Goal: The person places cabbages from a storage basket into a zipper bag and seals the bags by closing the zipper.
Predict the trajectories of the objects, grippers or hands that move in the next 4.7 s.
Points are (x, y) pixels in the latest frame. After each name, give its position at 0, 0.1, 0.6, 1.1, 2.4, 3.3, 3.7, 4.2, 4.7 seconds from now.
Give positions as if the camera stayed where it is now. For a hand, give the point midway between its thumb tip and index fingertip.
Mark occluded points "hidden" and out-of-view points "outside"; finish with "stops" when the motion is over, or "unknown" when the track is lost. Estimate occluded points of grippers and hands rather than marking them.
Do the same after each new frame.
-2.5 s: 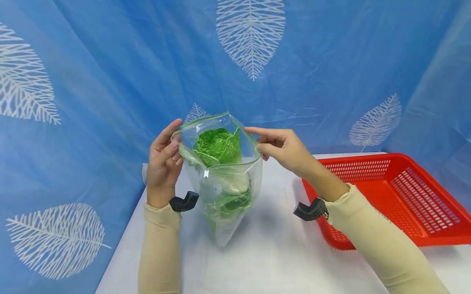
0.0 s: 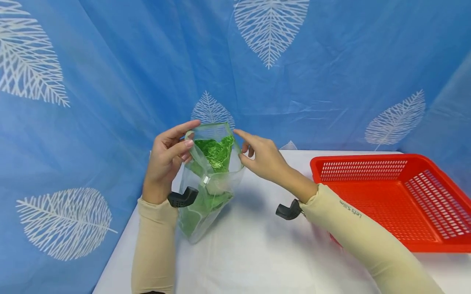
clear zipper bag with green dinosaur print, containing cabbages: (209, 181) (209, 181) (210, 176) (235, 171) (229, 199) (233, 205) (233, 206) (235, 206) (234, 211)
left hand: (195, 131) (195, 131) (184, 129) (193, 124) (286, 198) (252, 225) (257, 222) (267, 234) (264, 242)
right hand: (239, 141) (237, 138) (247, 121) (266, 112) (288, 192) (284, 231) (270, 227) (272, 233) (271, 244)

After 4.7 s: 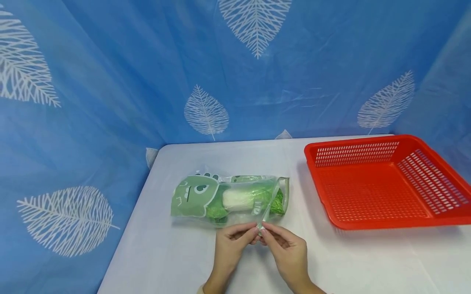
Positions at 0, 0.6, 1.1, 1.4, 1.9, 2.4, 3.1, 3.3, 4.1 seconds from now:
clear zipper bag with green dinosaur print, containing cabbages: (230, 200) (230, 201) (230, 204) (230, 204) (229, 204) (231, 205) (231, 206) (235, 207) (241, 207)
left hand: (259, 228) (260, 233) (258, 248) (258, 249) (259, 247) (258, 250) (257, 252) (259, 253) (268, 249)
right hand: (265, 229) (266, 229) (272, 222) (275, 216) (272, 222) (276, 220) (281, 224) (286, 220) (290, 221)

